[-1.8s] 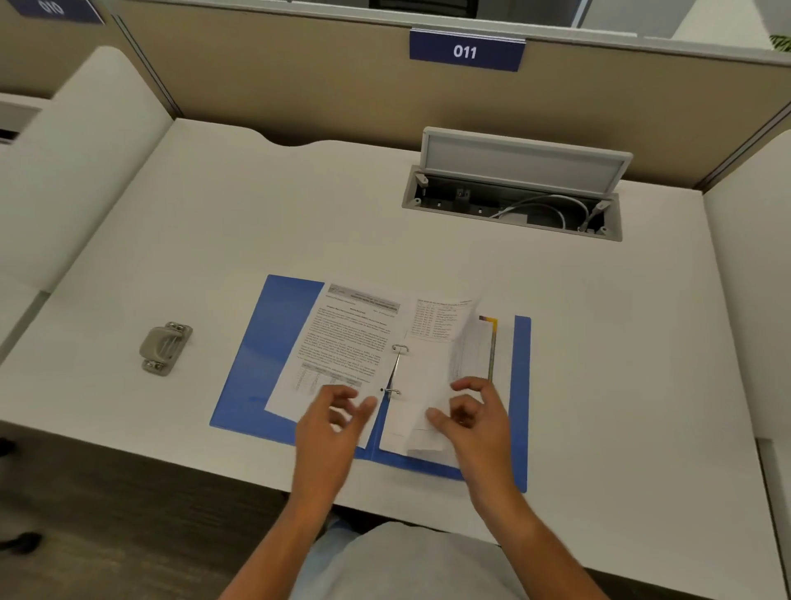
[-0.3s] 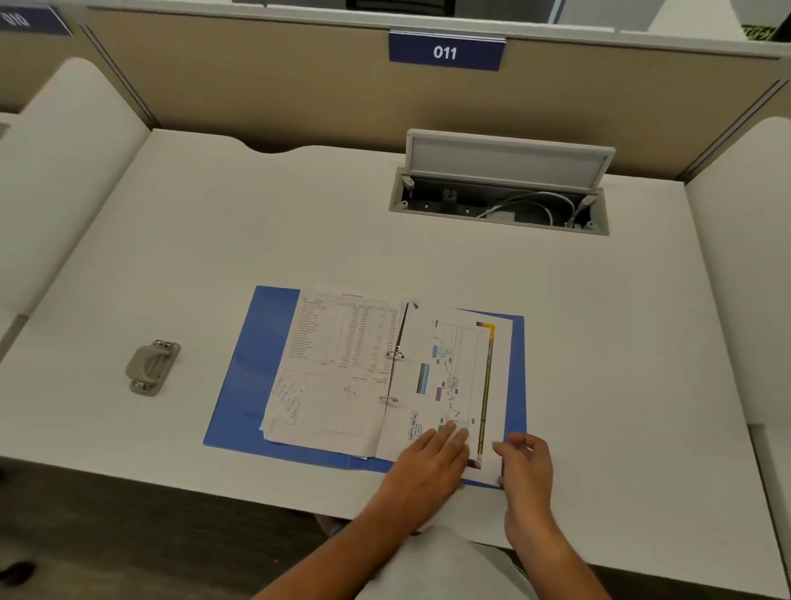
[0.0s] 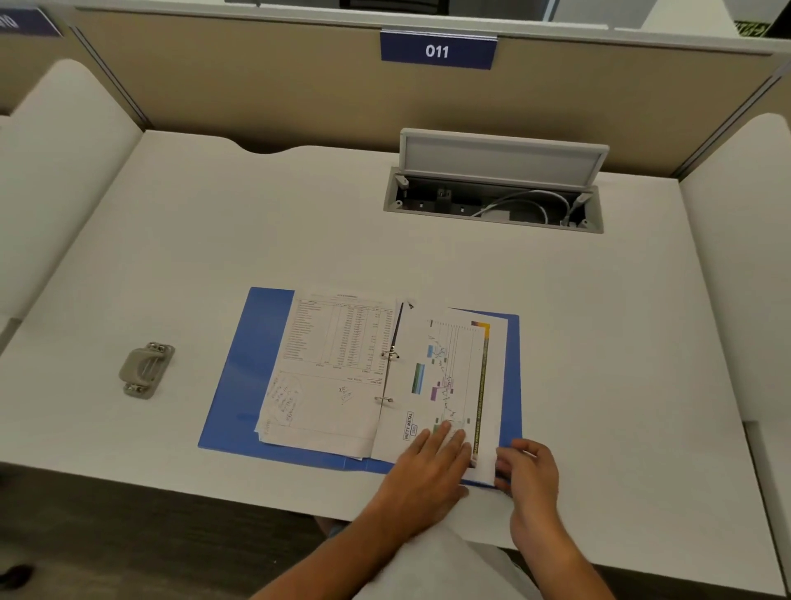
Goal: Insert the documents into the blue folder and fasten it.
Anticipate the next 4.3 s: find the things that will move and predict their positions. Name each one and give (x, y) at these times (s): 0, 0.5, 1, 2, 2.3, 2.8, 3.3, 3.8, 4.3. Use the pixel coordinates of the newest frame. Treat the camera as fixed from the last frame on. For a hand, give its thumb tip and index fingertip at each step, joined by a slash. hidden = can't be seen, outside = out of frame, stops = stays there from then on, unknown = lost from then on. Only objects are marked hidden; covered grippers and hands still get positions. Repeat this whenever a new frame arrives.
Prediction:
stack of printed documents: (387, 381) (387, 382) (386, 381) (385, 381) (385, 381) (416, 382) (442, 391) stops
left hand: (462, 484)/(462, 441) (418, 405)/(418, 401) (270, 423)/(246, 421) (313, 404)/(270, 393) (310, 384)/(282, 380) (376, 370)/(384, 378) (389, 401)/(388, 375) (389, 415)/(392, 377) (386, 398)/(386, 393)
right hand: (497, 452)/(507, 441) (494, 438)/(485, 443) (499, 444)/(507, 438) (470, 428)/(495, 419) (465, 433)/(500, 417) (489, 425)/(504, 419) (483, 431)/(492, 430) (474, 430)/(488, 401) (398, 428)/(398, 405)

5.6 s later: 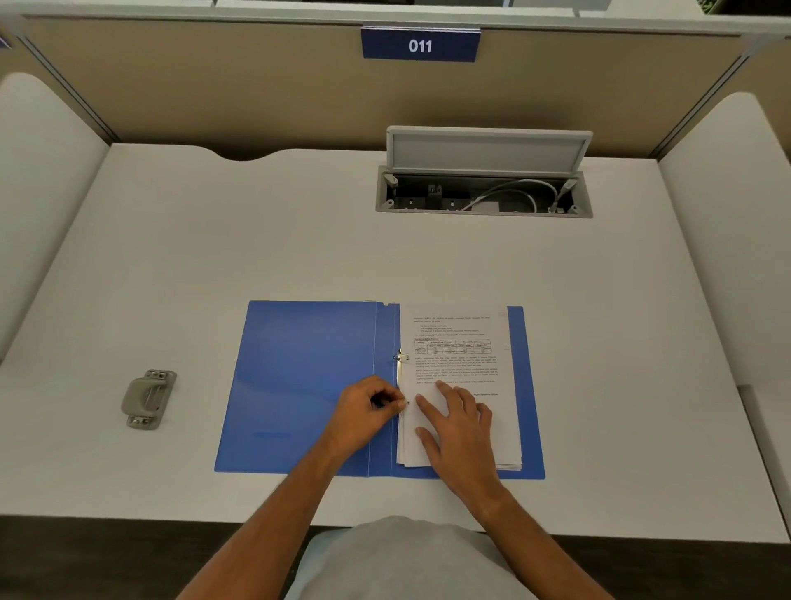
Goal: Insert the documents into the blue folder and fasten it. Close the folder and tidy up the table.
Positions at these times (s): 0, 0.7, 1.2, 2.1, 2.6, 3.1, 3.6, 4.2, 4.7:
blue ring binder folder: (383, 387) (383, 387) (383, 387) (395, 383) (441, 385) (467, 395) (443, 386) (341, 313) (311, 253)
left hand: (403, 403)/(400, 397) (331, 393)/(322, 371) (230, 418)/(199, 418) (276, 369)/(297, 380) (422, 407)/(399, 360) (435, 431)/(405, 366) (413, 427)/(385, 363) (323, 346)/(270, 294) (289, 267)/(255, 224)
right hand: (419, 431)/(424, 399) (435, 433)/(437, 402) (491, 422)/(514, 401) (530, 409)/(543, 405) (533, 413)/(537, 412) (546, 420)/(535, 413) (443, 454)/(466, 392) (338, 364)/(358, 337) (313, 289)/(330, 270)

